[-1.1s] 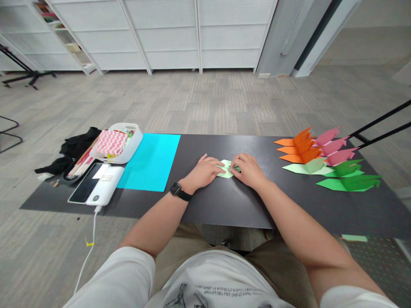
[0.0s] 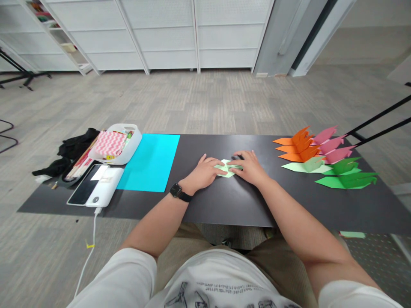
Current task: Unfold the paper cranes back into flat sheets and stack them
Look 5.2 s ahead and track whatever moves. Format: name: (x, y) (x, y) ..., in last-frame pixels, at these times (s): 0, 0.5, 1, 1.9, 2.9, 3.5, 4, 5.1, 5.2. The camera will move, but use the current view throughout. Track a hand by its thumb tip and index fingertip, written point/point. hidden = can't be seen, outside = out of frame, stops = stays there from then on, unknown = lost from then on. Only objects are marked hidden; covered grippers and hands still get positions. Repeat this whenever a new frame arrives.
left hand: (217, 173)/(228, 176) (213, 179)/(217, 178) (223, 177)/(228, 173) (222, 176)/(225, 173) (219, 165)/(223, 167) (221, 168)/(224, 167) (217, 168)/(217, 170) (224, 176)/(226, 174) (226, 180)/(227, 175)
right hand: (231, 170)/(227, 165) (231, 169)/(228, 165) (231, 169)/(227, 165) (234, 172)/(230, 171) (234, 171)/(229, 167) (240, 163)/(236, 163) (235, 165)/(229, 162) (232, 168)/(229, 169) (231, 174)/(230, 172)

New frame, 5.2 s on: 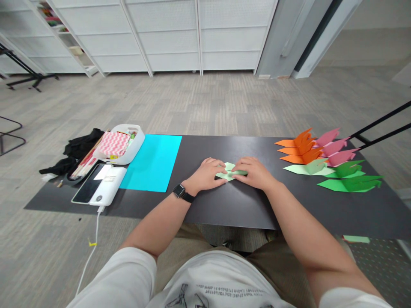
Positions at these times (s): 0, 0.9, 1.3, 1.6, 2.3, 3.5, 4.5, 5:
left hand: (227, 181)/(228, 176) (225, 176)/(226, 175) (224, 174)/(226, 175) (224, 174)/(227, 174) (220, 174)/(228, 177) (221, 179)/(228, 177) (225, 178)/(230, 171) (227, 176)/(226, 174)
right hand: (232, 175)/(231, 173) (232, 176)/(234, 177) (231, 174)/(233, 176) (232, 173)/(234, 175) (232, 172)/(234, 172) (239, 166)/(238, 160) (233, 171)/(227, 168) (231, 177)/(230, 173)

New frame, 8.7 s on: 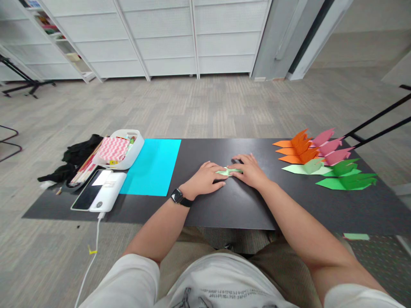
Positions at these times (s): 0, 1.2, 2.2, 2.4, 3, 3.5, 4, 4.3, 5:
light green paper crane: (228, 172) (228, 171) (228, 173) (228, 173) (227, 170) (213, 143) (225, 149) stops
left hand: (225, 184)/(230, 179) (226, 177)/(227, 177) (225, 174)/(226, 175) (226, 172)/(225, 174) (224, 171)/(224, 171) (215, 149)/(211, 149) (223, 152)/(220, 154) stops
right hand: (232, 173)/(227, 168) (232, 173)/(228, 169) (232, 171)/(231, 172) (231, 172)/(231, 173) (232, 169)/(230, 167) (245, 149)/(246, 143) (227, 157)/(228, 155) (229, 155)/(227, 152) (230, 157)/(225, 153)

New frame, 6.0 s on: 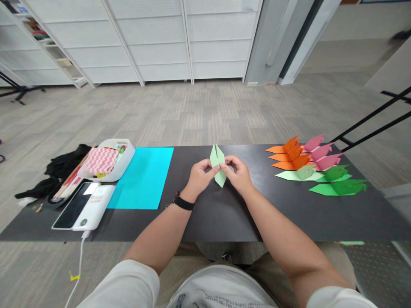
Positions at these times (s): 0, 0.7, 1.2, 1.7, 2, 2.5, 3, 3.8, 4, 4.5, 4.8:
light green paper crane: (218, 165) (222, 172) (222, 173) (218, 167) (219, 171) (219, 177) stops
left hand: (221, 167)/(217, 169) (226, 171)/(217, 177) (227, 172)/(221, 176) (222, 166)/(218, 170) (218, 168)/(216, 164) (216, 175)/(215, 173) (212, 177)/(218, 177) (215, 180)/(217, 177) (217, 175)/(215, 176) stops
right hand: (222, 165)/(222, 165) (219, 165)/(220, 166) (220, 163)/(221, 164) (220, 164)/(223, 166) (220, 167)/(224, 164) (222, 173)/(221, 172) (223, 173)/(220, 173) (227, 172)/(219, 172) (229, 176)/(220, 171) (223, 177)/(225, 178) (222, 174)/(224, 176)

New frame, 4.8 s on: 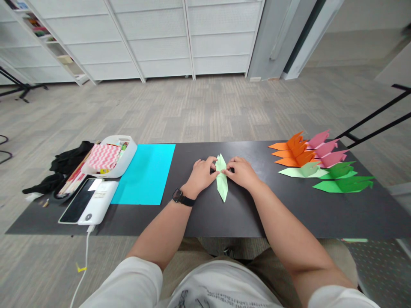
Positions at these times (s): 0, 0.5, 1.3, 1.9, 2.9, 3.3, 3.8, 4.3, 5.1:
light green paper crane: (222, 176) (221, 177) (222, 177) (222, 177) (222, 172) (224, 160) (224, 157) (223, 162) (224, 171)
left hand: (217, 172)/(218, 163) (218, 173)/(219, 167) (218, 174)/(218, 166) (218, 174)/(216, 168) (214, 170)/(220, 168) (219, 164)/(218, 163) (221, 165)/(219, 163) (221, 164)/(220, 155) (219, 164)/(220, 163)
right hand: (223, 171)/(226, 173) (223, 171)/(226, 171) (223, 171)/(222, 167) (225, 173)/(225, 170) (225, 168)/(222, 169) (228, 162)/(223, 164) (228, 162)/(227, 163) (227, 163)/(226, 155) (229, 162)/(227, 163)

